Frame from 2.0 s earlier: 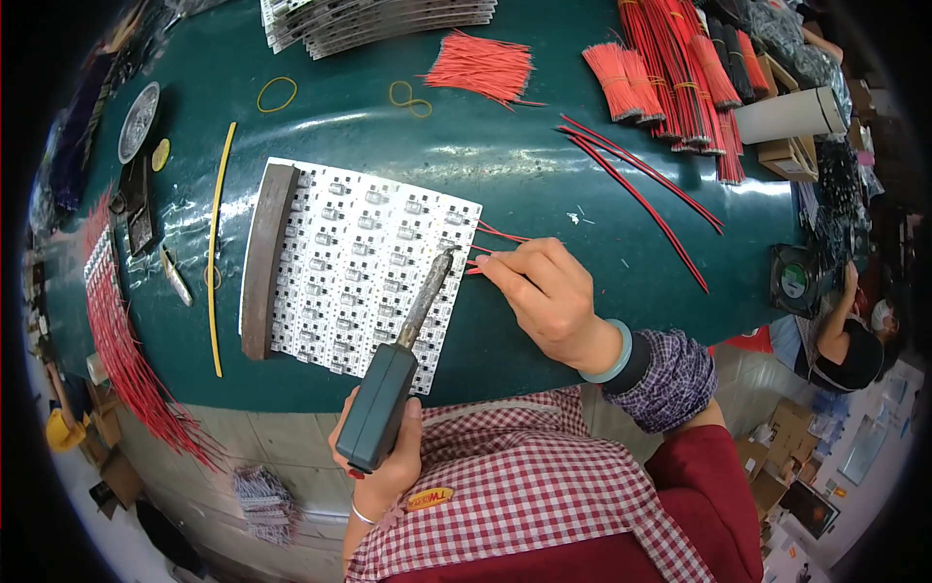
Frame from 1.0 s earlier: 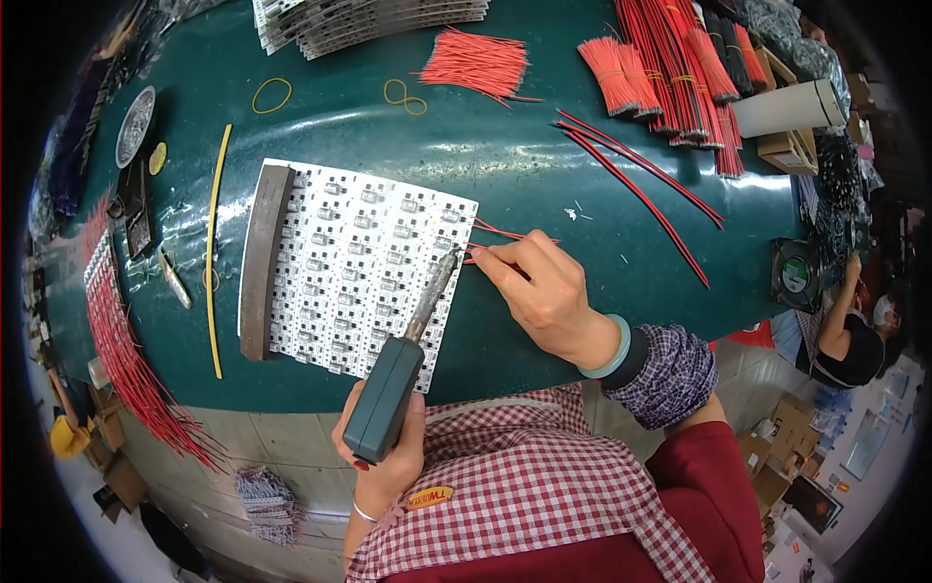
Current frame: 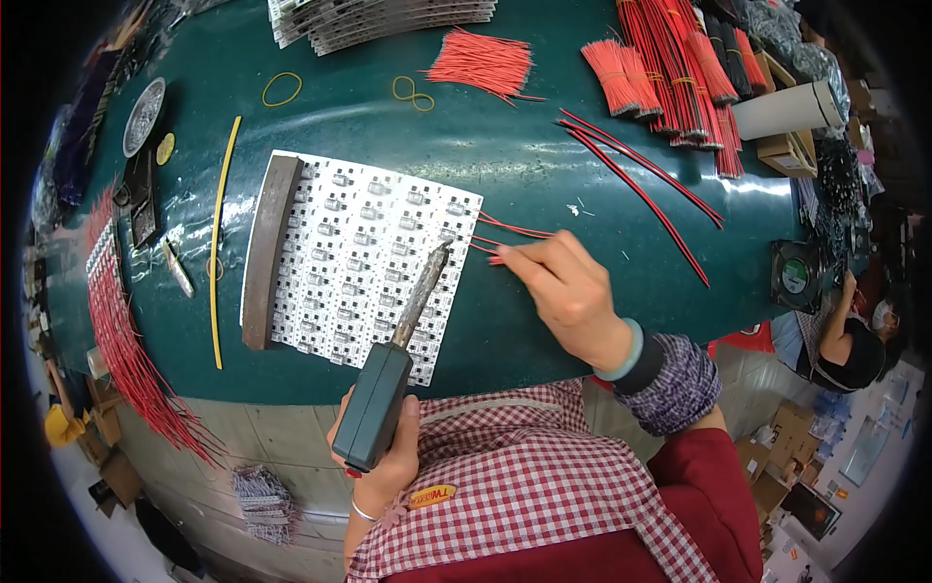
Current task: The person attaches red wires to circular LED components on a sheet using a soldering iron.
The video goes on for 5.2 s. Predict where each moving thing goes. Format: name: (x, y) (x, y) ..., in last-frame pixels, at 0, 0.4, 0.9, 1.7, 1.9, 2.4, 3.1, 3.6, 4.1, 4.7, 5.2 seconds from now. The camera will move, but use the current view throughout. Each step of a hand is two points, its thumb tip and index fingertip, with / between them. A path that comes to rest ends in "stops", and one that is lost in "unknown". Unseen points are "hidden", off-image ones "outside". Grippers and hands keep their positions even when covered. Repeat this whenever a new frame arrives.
soldering iron with dark green handle: (380, 388) (379, 388) (392, 384) (383, 396) (382, 396) (392, 394) (383, 407) (386, 409) (397, 405) (382, 417) (390, 412)
small bunch of short red wires: (498, 259) (496, 278) (474, 270) (473, 271) (474, 276) (471, 275) (470, 285) stops
left hand: (407, 399)/(389, 384) (405, 400)/(387, 388) (410, 401)/(397, 388) (406, 407)/(392, 394) (406, 408)/(392, 395) (412, 409)/(398, 395) (405, 415)/(393, 404) (406, 420)/(393, 406) stops
right hand: (528, 271)/(512, 251) (526, 288)/(512, 267) (491, 280)/(481, 266) stops

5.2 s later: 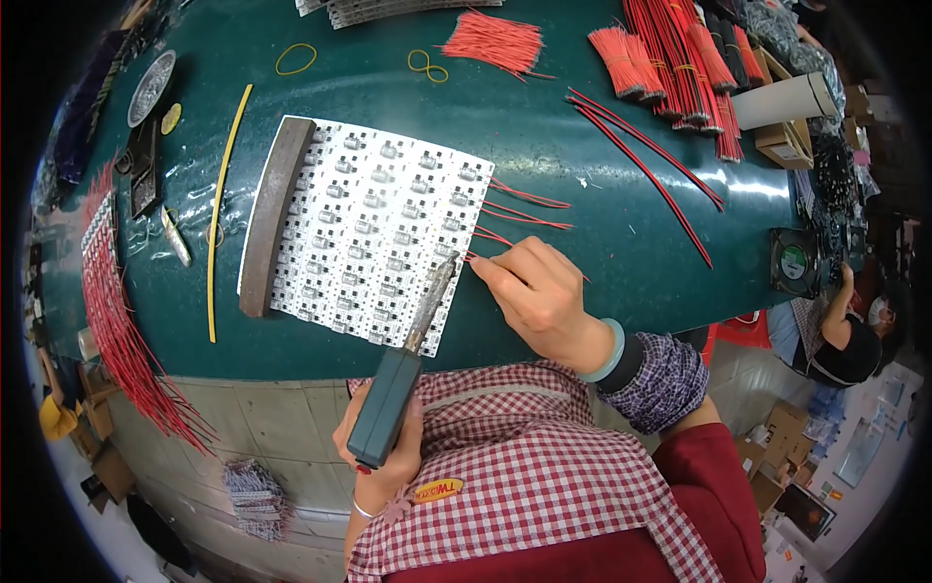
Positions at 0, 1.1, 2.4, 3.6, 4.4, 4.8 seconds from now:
soldering iron with dark green handle: (392, 389) (383, 404) (377, 414) (379, 411) (393, 402) (375, 417)
small bunch of short red wires: (473, 259) (476, 273) stops
left hand: (410, 403)/(397, 388) (406, 410)/(391, 394) (402, 418)/(385, 401) (404, 418)/(385, 403) (413, 415)/(400, 403) (402, 417)/(382, 399)
right hand: (492, 278)/(480, 262) (490, 286)/(485, 274) (500, 283)/(493, 276) (479, 291)/(484, 285) stops

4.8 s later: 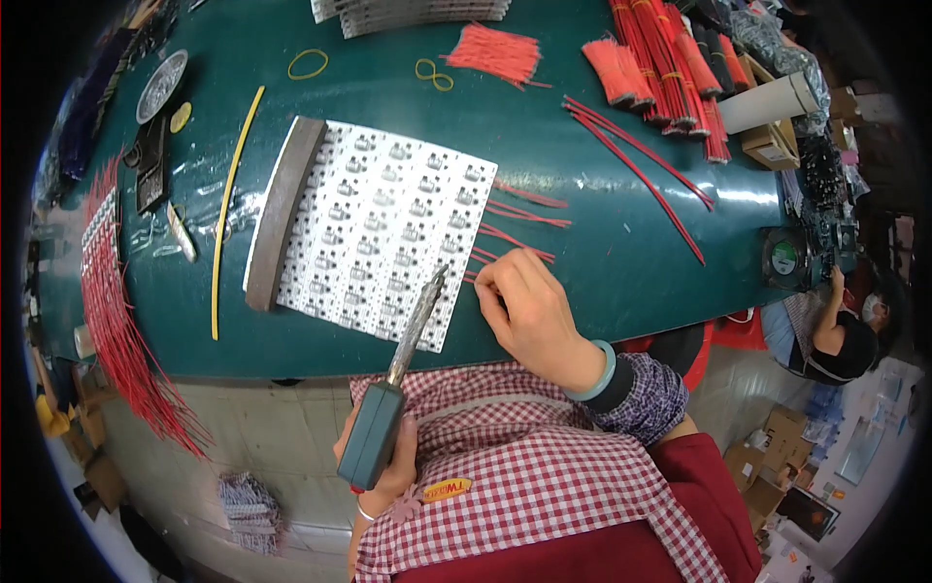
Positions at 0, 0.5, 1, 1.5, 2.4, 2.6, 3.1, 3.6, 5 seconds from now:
soldering iron with dark green handle: (377, 418) (363, 402) (359, 395) (359, 400) (372, 391) (345, 390) (371, 407) (386, 414) (390, 424)
small bunch of short red wires: (476, 277) (502, 265) stops
small bunch of short red wires: hidden hidden (489, 60) (481, 98) (505, 96) (487, 193) (472, 294) (464, 305) (460, 310)
left hand: (405, 418)/(385, 400) (391, 403)/(373, 390) (386, 398)/(371, 389) (389, 402)/(371, 387) (403, 409)/(381, 388) (384, 412)/(355, 380) (403, 424)/(381, 397) (406, 429)/(394, 418) (408, 433)/(396, 421)
right hand: (483, 287)/(491, 282) (485, 72)/(490, 62) (499, 60)/(492, 54) (500, 86)/(502, 87) (521, 118)/(517, 114) (513, 195)/(493, 187) (489, 299)/(479, 288) (485, 317)/(471, 298) (480, 320)/(469, 301)

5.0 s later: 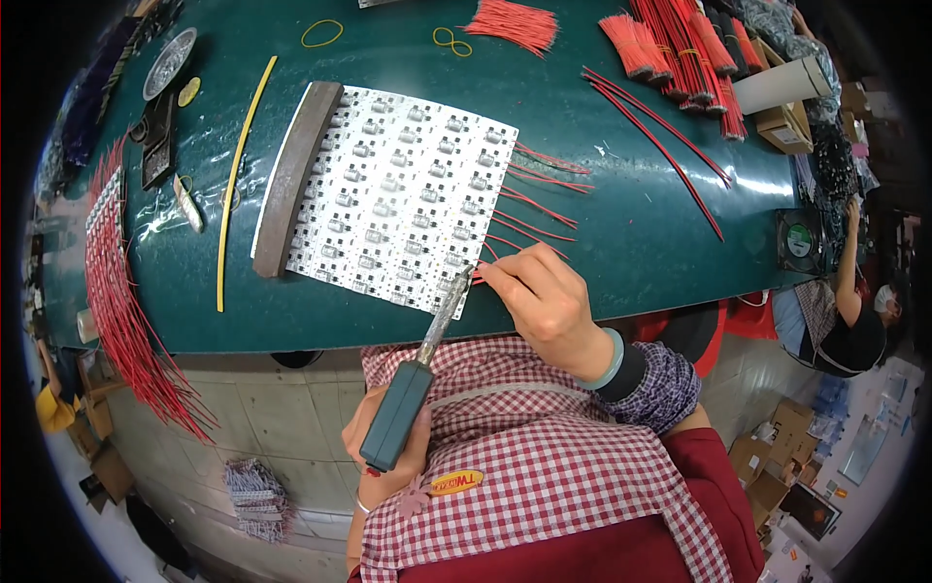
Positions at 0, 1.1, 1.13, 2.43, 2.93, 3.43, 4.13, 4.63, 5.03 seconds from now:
soldering iron with dark green handle: (403, 399) (395, 414) (397, 415) (394, 423) (403, 415) (390, 429) (396, 431) (402, 426) (393, 437)
small bunch of short red wires: (481, 277) (477, 291) (477, 292) (476, 302) (475, 299) (474, 299) (470, 317) stops
left hand: (421, 410)/(410, 396) (416, 420)/(402, 404) (416, 421)/(402, 406) (415, 427)/(399, 411) (423, 425)/(410, 412) (414, 429)/(399, 419) (415, 437)/(402, 423) (420, 435)/(407, 426) (412, 440)/(399, 425)
right hand: (501, 289)/(490, 267) (496, 299)/(485, 286) (496, 299)/(485, 286) (496, 306)/(485, 294) (491, 306)/(480, 294) (493, 306)/(478, 292) (487, 327)/(477, 310) stops

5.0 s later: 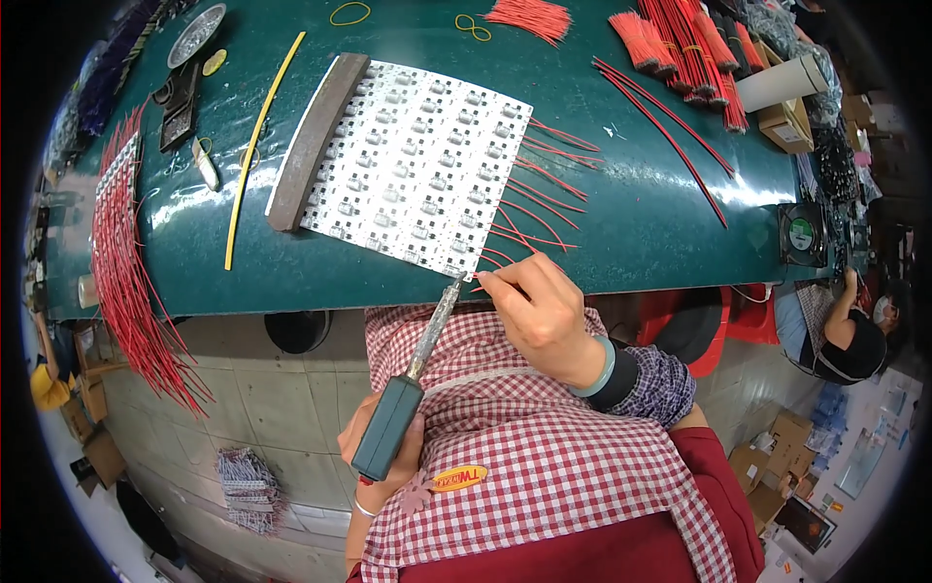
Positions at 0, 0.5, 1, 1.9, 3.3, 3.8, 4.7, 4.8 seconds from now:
small bunch of short red wires: (481, 284) (478, 288) (478, 287) (464, 269) (454, 265) (454, 270) (447, 278) (446, 278)
right hand: (497, 295)/(489, 274) (493, 297)/(486, 284) (493, 293)/(483, 283) (478, 274)/(466, 260) (476, 279)/(459, 258) (477, 279)/(457, 253) (457, 288)/(450, 277) (454, 288)/(450, 278)

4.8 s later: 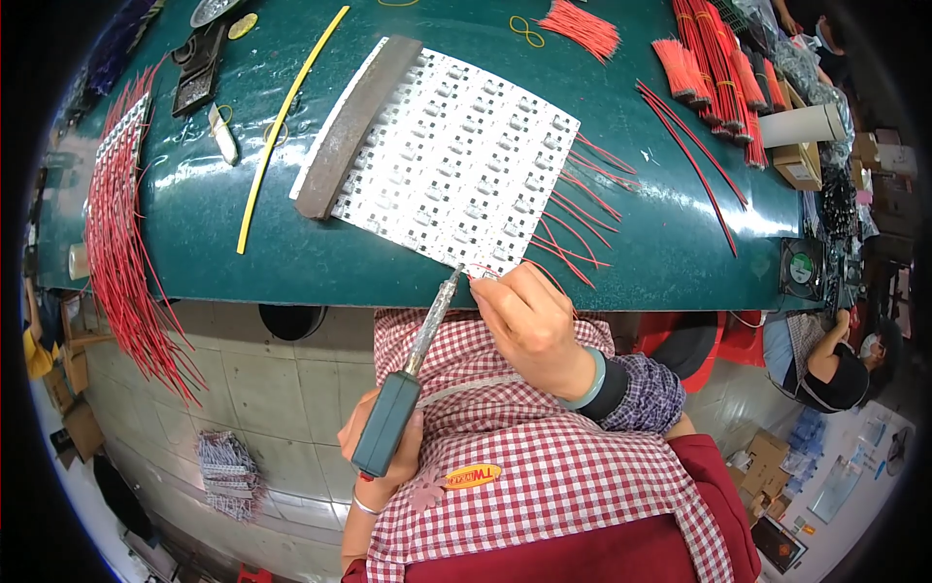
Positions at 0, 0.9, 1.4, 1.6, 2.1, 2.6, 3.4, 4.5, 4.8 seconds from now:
soldering iron with dark green handle: (392, 408) (388, 411) (384, 410) (382, 406) (396, 391) (401, 386) (387, 400) (367, 357) (312, 361)
small bunch of short red wires: (478, 283) (475, 282) (499, 299) (556, 323) (494, 246) (493, 246) (495, 242) (528, 282) (528, 282)
left hand: (413, 412)/(400, 397) (410, 414)/(397, 404) (410, 412)/(395, 396) (409, 407)/(395, 390) (420, 397)/(407, 379) (423, 393)/(413, 377) (416, 398)/(401, 385) (403, 360)/(385, 341) (345, 364)/(321, 338)
right hand: (484, 294)/(484, 283) (484, 293)/(481, 281) (511, 313)/(511, 302) (567, 325)/(565, 316) (504, 252)/(505, 243) (505, 252)/(505, 245) (505, 247)/(506, 243) (571, 34)/(573, 28) (594, 36)/(586, 24)

